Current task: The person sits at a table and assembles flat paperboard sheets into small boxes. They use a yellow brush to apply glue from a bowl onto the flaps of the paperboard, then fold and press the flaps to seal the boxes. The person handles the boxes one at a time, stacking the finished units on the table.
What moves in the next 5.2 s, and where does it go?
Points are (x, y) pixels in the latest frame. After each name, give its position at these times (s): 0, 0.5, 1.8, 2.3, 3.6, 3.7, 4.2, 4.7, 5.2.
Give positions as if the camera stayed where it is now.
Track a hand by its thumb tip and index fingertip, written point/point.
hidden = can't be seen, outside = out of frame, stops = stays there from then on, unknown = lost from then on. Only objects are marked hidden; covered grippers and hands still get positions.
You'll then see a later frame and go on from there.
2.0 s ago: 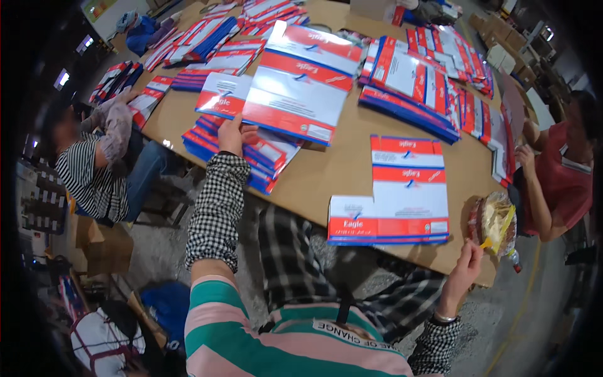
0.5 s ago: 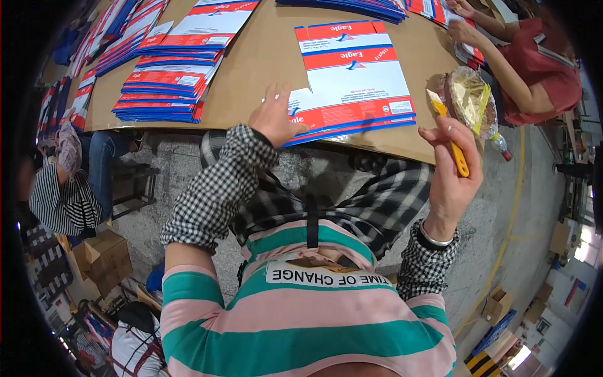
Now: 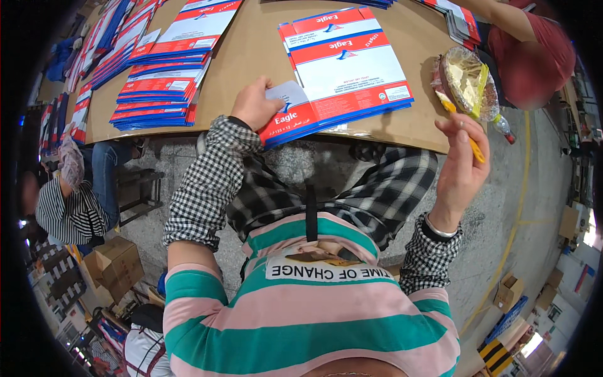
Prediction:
red, white and blue Eagle carton blank: (341, 77) (341, 82) (298, 62) (284, 72) (302, 61) (299, 61) (304, 62) (315, 52) (331, 47)
yellow glue brush: (461, 127) (360, 77) (337, 72) (334, 73) (331, 65) (332, 61) (358, 49) (380, 26) (429, 42)
left hand: (281, 104)/(271, 88) (265, 96)/(265, 91) (272, 108)/(279, 86) (276, 115)/(286, 106) (284, 121)/(284, 113) (281, 117)/(285, 112) (261, 122)/(253, 118) (347, 72)/(330, 58) (343, 74)/(324, 75)
right hand: (458, 132)/(457, 118) (335, 125)/(334, 98) (324, 111)/(323, 102) (320, 110)/(318, 99) (318, 110)/(327, 105) (318, 109)/(328, 104) (335, 88)/(342, 87) (338, 62)/(341, 57) (382, 58)/(388, 55)

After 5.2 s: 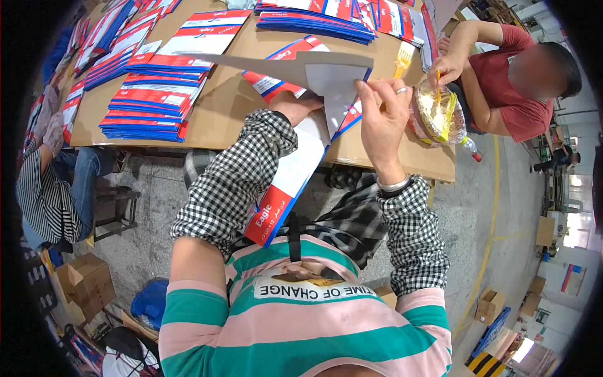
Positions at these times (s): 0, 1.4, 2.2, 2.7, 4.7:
red, white and blue Eagle carton blank: (311, 77) (297, 68) (299, 70) (328, 65) (371, 97)
yellow glue brush: (399, 72) (399, 110) (516, 159) (344, 111) (302, 114)
left hand: (319, 103)/(302, 104) (265, 95)/(260, 84) (276, 85)/(274, 79) (275, 94)/(273, 86) (290, 116)/(295, 87)
right hand: (358, 87)/(363, 84) (360, 121)/(371, 113) (524, 205)/(529, 167) (397, 99)/(366, 87) (303, 97)/(299, 99)

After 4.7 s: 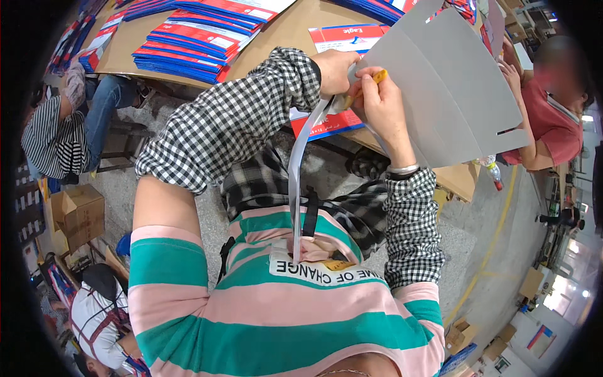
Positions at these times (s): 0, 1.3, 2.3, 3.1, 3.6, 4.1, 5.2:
red, white and blue Eagle carton blank: (429, 99) (425, 105) (423, 106) (425, 109) (392, 77) (299, 83) (322, 81)
yellow glue brush: (358, 90) (355, 98) (352, 95) (359, 97) (498, 269) (504, 171) (389, 100)
left hand: (343, 89)/(355, 64) (339, 86)/(358, 65) (343, 88)/(357, 63) (337, 86)/(355, 67) (327, 79)/(335, 57) (339, 59)/(339, 51) (283, 133)/(274, 128)
right hand: (366, 74)/(360, 76) (363, 93)/(358, 89) (357, 94)/(353, 90) (363, 95)/(359, 92) (535, 269)/(532, 263) (525, 203)/(527, 180) (409, 102)/(385, 83)

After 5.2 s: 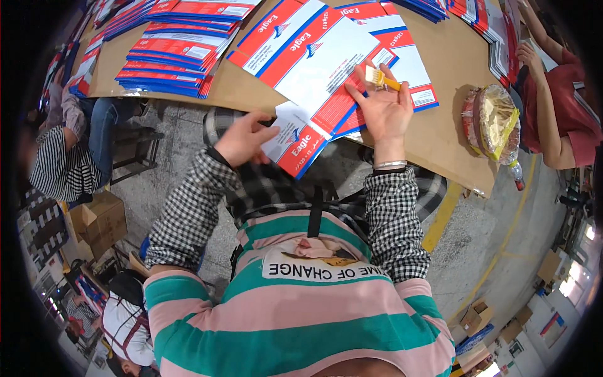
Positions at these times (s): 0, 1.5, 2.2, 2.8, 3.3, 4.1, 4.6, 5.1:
red, white and blue Eagle carton blank: (311, 71) (319, 102) (309, 98) (342, 91) (354, 82) (359, 85) (359, 82) (338, 74)
yellow glue brush: (386, 82) (492, 119) (480, 100) (370, 136) (305, 145) (310, 153) (332, 111) (464, 114)
left hand: (277, 128)/(271, 123) (262, 191)/(272, 188) (256, 188)/(268, 187) (271, 171)/(276, 174) (277, 166)/(282, 167) (281, 169)/(285, 171) (283, 161)/(288, 128) (281, 172)/(289, 162)
right hand: (408, 82)/(380, 65) (510, 123)/(505, 119) (494, 97)/(490, 99) (413, 123)/(396, 111) (308, 147)/(300, 137) (311, 152)/(304, 145) (375, 87)/(357, 78) (519, 132)/(504, 108)

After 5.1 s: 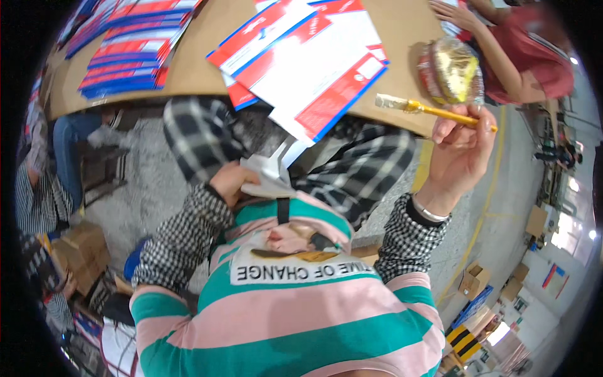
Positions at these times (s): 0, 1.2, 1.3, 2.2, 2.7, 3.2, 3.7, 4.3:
red, white and blue Eagle carton blank: (301, 75) (277, 29) (272, 28) (327, 0) outside outside outside outside
yellow glue brush: (435, 112) (487, 76) (486, 76) (459, 117) (412, 126) (441, 125) (456, 103) (464, 102)
left hand: (258, 182)/(264, 170) (261, 152)/(276, 125) (265, 148)/(282, 118) (364, 66)/(366, 45) (368, 58)/(369, 39) (356, 58)/(361, 43) (361, 55)/(368, 33) (371, 47)/(379, 31)
right hand: (491, 127)/(476, 105) (506, 80)/(499, 78) (512, 84)/(504, 79) (492, 108)/(479, 96) (413, 90)/(395, 79) (456, 89)/(434, 74) (472, 113)/(466, 112) (478, 109)/(475, 106)

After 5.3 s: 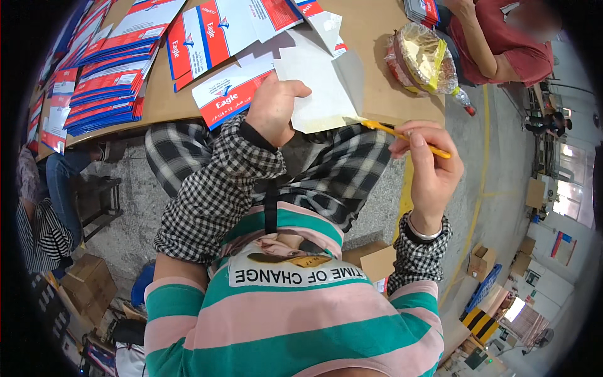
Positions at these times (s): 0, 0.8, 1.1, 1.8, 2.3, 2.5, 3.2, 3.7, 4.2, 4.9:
yellow glue brush: (396, 134) (394, 133) (381, 136) (378, 139) (369, 145) (355, 155) (375, 138) (390, 141) (396, 143) (380, 147)
right hand: (413, 135)/(408, 136) (407, 134)/(402, 132) (395, 140)/(392, 139) (391, 145)/(389, 143) (373, 152)/(373, 150) (360, 162)/(360, 159) (382, 153)/(383, 150) (396, 151)/(395, 150) (403, 143)/(400, 142) (380, 157)/(380, 153)

